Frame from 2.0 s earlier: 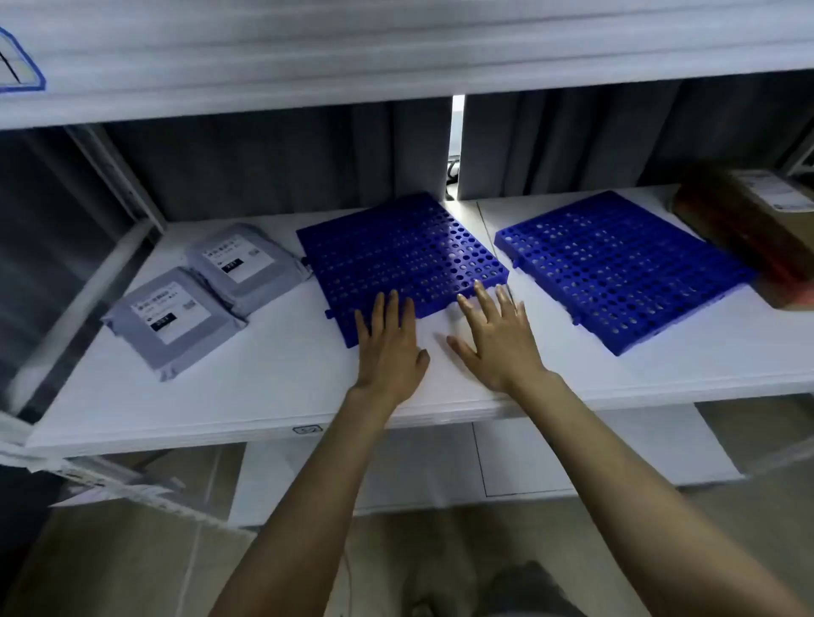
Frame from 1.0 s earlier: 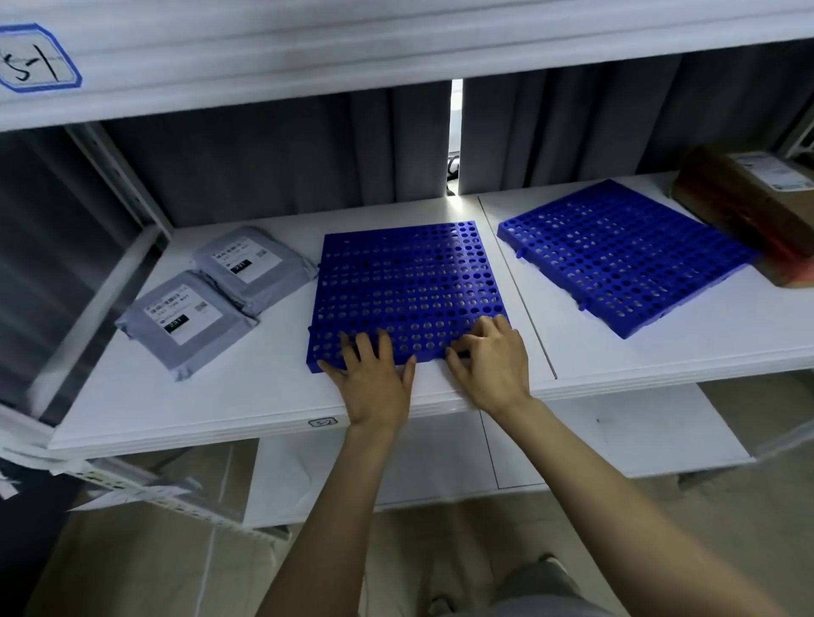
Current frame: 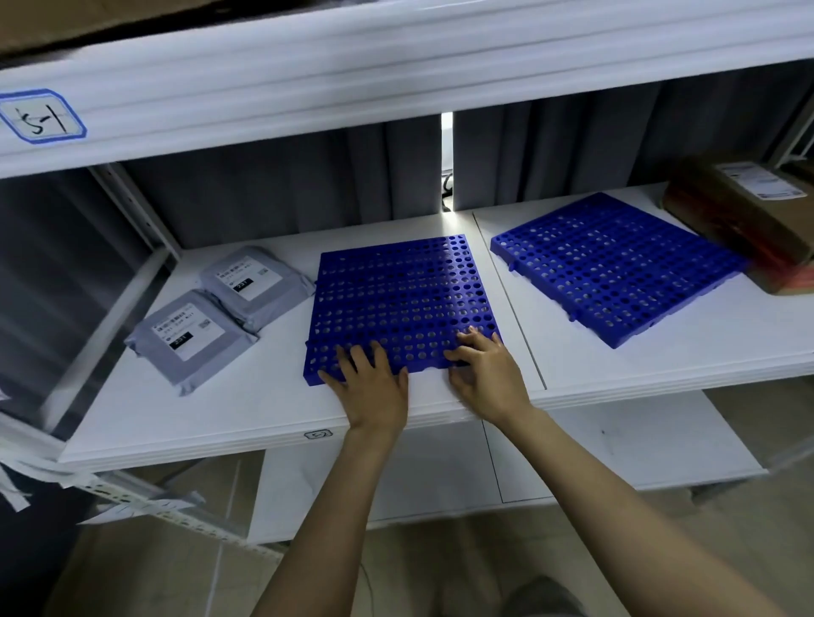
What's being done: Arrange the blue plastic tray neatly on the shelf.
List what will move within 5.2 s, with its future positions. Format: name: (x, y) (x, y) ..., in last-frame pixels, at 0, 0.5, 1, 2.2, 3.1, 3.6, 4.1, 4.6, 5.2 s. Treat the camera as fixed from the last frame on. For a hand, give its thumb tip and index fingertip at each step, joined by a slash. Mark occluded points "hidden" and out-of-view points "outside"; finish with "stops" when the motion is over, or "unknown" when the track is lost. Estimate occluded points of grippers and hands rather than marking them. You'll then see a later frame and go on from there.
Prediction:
blue perforated plastic tray: (398, 304) (398, 303) (398, 303) (398, 303) (398, 303) (399, 301) (396, 291) stops
left hand: (401, 363)/(370, 338) (517, 327)/(488, 296) (641, 335)/(618, 299) (631, 331)/(586, 290) (629, 318)/(581, 283) (513, 330)/(469, 290) (480, 328)/(447, 295) (487, 317)/(447, 289) (577, 317)/(564, 285)
right hand: (451, 372)/(448, 356) (540, 334)/(541, 299) (654, 314)/(648, 316) (635, 313)/(630, 304) (632, 302)/(624, 297) (539, 322)/(536, 286) (479, 339)/(463, 316) (523, 315)/(517, 278) (566, 301)/(566, 273)

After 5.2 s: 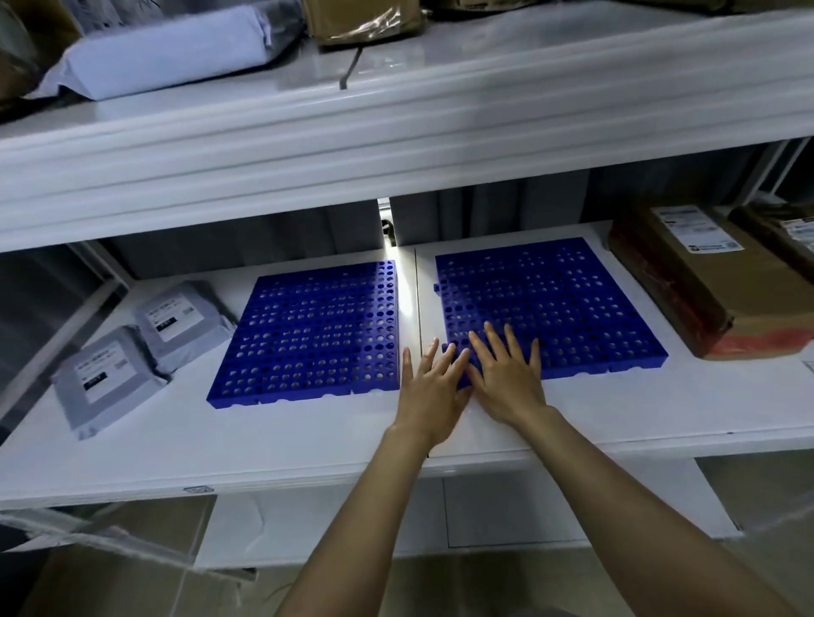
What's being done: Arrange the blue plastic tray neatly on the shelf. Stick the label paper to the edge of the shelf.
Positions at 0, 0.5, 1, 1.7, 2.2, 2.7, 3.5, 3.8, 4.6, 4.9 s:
white label paper: outside outside outside (798, 375) (759, 366) (538, 383) (295, 430) (288, 432) stops
left hand: (470, 379)/(464, 342) (468, 368)/(469, 337) (611, 400)/(629, 356) (651, 419)/(667, 370) (699, 401)/(680, 376) (524, 382)/(540, 388) (266, 431)/(263, 438) (257, 433)/(258, 433) (272, 457)/(262, 433) (266, 452)/(256, 434)
right hand: (465, 359)/(473, 327) (484, 359)/(490, 322) (772, 400)/(810, 374) outside (780, 382)/(787, 374) (560, 389)/(562, 364) (311, 416)/(318, 415) (305, 420)/(308, 418) (308, 424)/(319, 419) (307, 423)/(318, 409)

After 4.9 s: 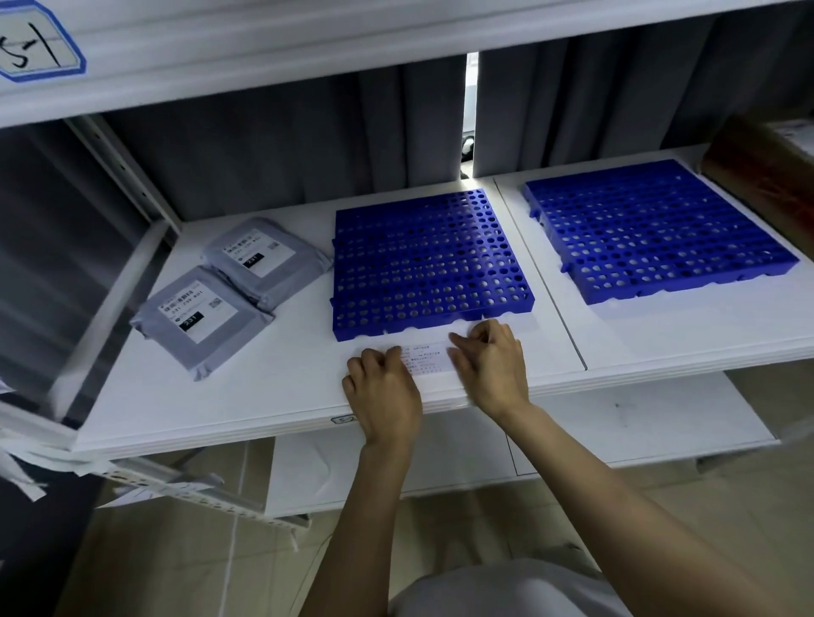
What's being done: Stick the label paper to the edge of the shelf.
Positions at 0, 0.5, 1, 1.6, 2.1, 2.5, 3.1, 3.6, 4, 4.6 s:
white label paper: outside outside outside outside outside (784, 300) (812, 298) outside outside outside
left hand: (405, 380)/(392, 362) (547, 320)/(527, 301) (744, 321)/(733, 295) outside/(787, 297) (788, 296)/(758, 295) (687, 317)/(685, 318) (694, 315)/(673, 298) (684, 328)/(669, 313) (685, 327)/(668, 313) (741, 319)/(710, 297)
right hand: (452, 347)/(455, 334) (572, 323)/(574, 296) outside outside (794, 287)/(779, 284) (716, 311)/(716, 302) (724, 304)/(722, 304) (724, 312)/(716, 307) (732, 311)/(721, 305) (784, 298)/(777, 275)

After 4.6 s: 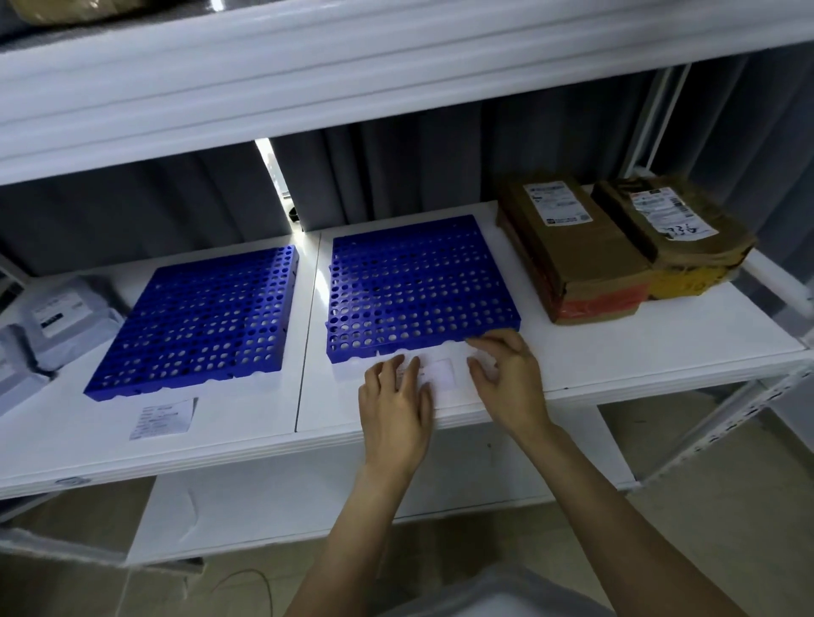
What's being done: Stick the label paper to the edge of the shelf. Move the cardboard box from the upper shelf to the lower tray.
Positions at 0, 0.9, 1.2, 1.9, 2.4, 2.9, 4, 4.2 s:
cardboard box with red tape: (571, 244) (568, 237) (566, 233) (468, 247) (462, 247) (460, 245) stops
left hand: (425, 382)/(412, 359) (495, 325)/(477, 297) (496, 319)/(477, 296) (464, 290)/(445, 275) (438, 284)/(432, 280) (427, 266)/(426, 269) (429, 261)/(427, 264) (432, 261)/(427, 258)
right hand: (472, 360)/(470, 338) (554, 278)/(635, 239) (549, 284)/(628, 251) (499, 298)/(553, 258) (509, 279)/(517, 262) (499, 265)/(506, 256) (503, 255)/(506, 243) (506, 257)/(508, 246)

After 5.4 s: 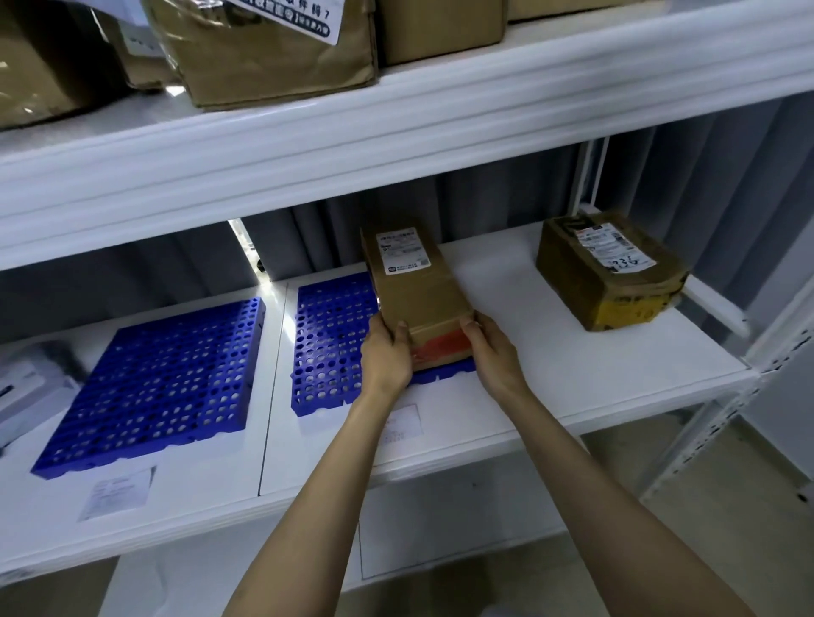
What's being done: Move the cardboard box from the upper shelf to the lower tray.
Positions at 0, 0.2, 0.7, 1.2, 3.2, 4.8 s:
left hand: (398, 319)/(391, 315) (400, 318)/(391, 315) (477, 274)/(460, 249) outside unknown
right hand: (466, 314)/(462, 305) (462, 313)/(463, 302) (516, 228)/(507, 216) outside unknown

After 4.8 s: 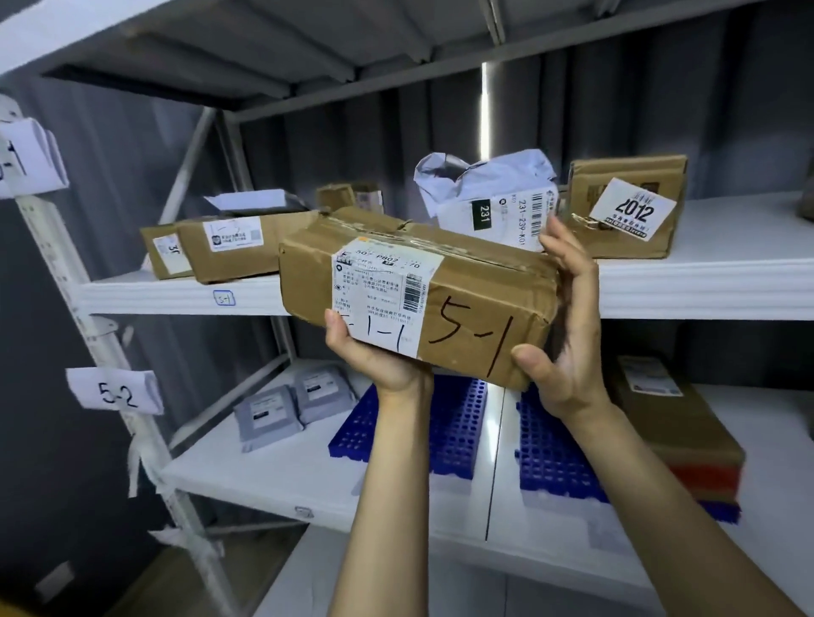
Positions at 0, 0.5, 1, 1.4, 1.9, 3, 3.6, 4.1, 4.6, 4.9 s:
cardboard box marked 5-1: hidden (412, 409) (440, 480) (475, 477) (507, 443) (538, 391) (551, 388) stops

